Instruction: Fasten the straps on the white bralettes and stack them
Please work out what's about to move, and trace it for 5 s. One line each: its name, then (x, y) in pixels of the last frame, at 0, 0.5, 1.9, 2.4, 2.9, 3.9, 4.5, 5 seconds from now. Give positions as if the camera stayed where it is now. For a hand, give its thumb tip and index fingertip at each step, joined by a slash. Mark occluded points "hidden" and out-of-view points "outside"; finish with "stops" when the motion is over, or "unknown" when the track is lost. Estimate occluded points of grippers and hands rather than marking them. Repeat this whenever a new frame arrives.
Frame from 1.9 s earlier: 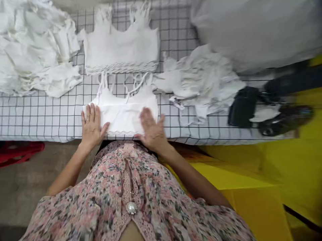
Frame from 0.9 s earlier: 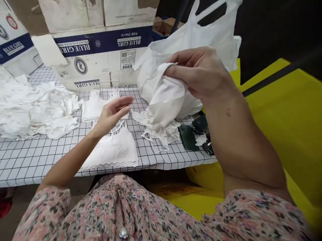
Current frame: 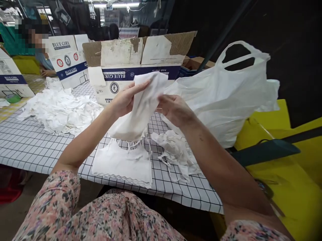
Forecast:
white bralette with thin straps: (141, 108) (137, 112) (142, 114) (137, 116) (145, 114) (149, 102) (157, 104) (143, 100)
left hand: (152, 79)/(152, 84) (141, 81)/(137, 87) (138, 90)/(140, 97) (149, 97)/(145, 98) (141, 103)/(138, 104) (126, 82)/(121, 89) (118, 102)/(109, 102) (109, 90)/(108, 84)
right hand: (160, 94)/(148, 102) (151, 105)/(147, 101) (152, 84)/(150, 88) (145, 97)/(146, 98) (156, 107)/(160, 102) (175, 85)/(181, 85) (201, 82)/(208, 75) (173, 93)/(180, 88)

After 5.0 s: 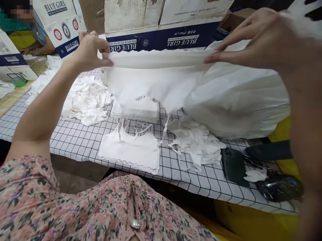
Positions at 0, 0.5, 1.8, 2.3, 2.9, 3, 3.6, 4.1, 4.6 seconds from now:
white bralette with thin straps: (156, 77) (157, 45) (135, 142) (136, 149) (136, 148) (135, 149) (135, 149) (131, 148) (129, 149)
left hand: (112, 66)/(110, 57) (110, 27)/(100, 19) (103, 149)/(108, 149) (102, 153)/(106, 156) (121, 157)/(119, 140) (119, 153)/(118, 139) (114, 112)/(120, 109) (114, 113)/(116, 112) (111, 119)/(111, 122)
right hand: (199, 63)/(212, 55) (195, 42)/(212, 32) (164, 157)/(161, 157) (162, 171)/(159, 170) (151, 170)/(159, 152) (157, 169)/(164, 150) (125, 114)/(125, 116) (122, 111)/(121, 114) (123, 114)/(121, 116)

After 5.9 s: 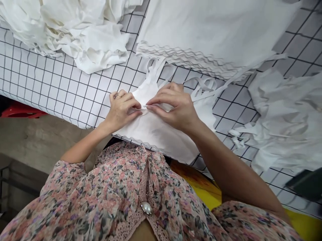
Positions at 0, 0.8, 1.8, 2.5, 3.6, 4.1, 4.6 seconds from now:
right hand: (146, 106)/(145, 107) (142, 111)/(143, 112) (141, 112)/(143, 113) (142, 112)/(144, 113) stops

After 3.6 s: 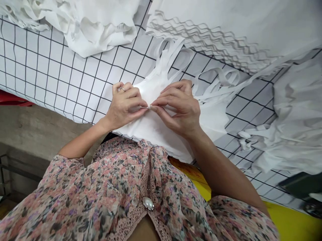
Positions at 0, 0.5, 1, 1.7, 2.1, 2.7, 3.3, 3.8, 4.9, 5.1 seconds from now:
white bralette with thin straps: (169, 127) (168, 126) (168, 126) (168, 124) (168, 124) (169, 123) (173, 130) (171, 125) (175, 135) (175, 135)
left hand: (149, 107)/(144, 108) (149, 107)/(142, 108) (148, 106)/(142, 108) (146, 111)/(147, 115) (147, 113)/(147, 116) (147, 111)/(145, 114) (147, 107)/(145, 108) (137, 97)/(134, 96) (126, 116)/(136, 97) (139, 117)/(155, 98)
right hand: (147, 108)/(149, 108) (147, 108)/(149, 108) (148, 109)/(149, 108) (154, 114)/(151, 116) (155, 114)/(152, 116) (159, 112)/(153, 118) (143, 104)/(150, 109) (151, 62)/(156, 66) (200, 135)/(204, 122) (192, 81)/(178, 75)

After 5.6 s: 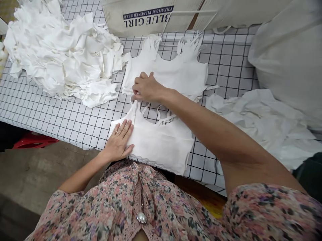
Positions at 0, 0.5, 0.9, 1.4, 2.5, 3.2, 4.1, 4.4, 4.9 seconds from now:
left hand: (133, 145)/(135, 124) (116, 141)/(118, 134) (115, 134)/(111, 133) (128, 144)/(127, 128) (217, 91)/(209, 95) (195, 101)/(194, 98) (175, 125)/(176, 122) (157, 134)/(157, 130) (163, 136)/(161, 136)
right hand: (129, 95)/(135, 93) (156, 165)/(161, 146) (167, 165)/(175, 149) (178, 145)/(175, 130) (221, 82)/(203, 95) (222, 82)/(221, 84) (192, 120)/(191, 123) (181, 132)/(178, 135) (168, 136)/(167, 138)

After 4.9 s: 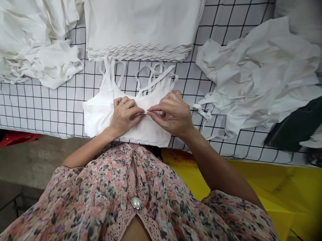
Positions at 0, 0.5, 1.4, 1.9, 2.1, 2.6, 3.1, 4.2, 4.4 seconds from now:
left hand: (143, 112)/(142, 113) (143, 112)/(142, 114) (145, 113)/(143, 113) (142, 108)/(139, 110) (142, 108)/(137, 109) (131, 116)/(136, 108) (117, 130)/(110, 107) (144, 109)/(142, 104) (137, 122)/(140, 109)

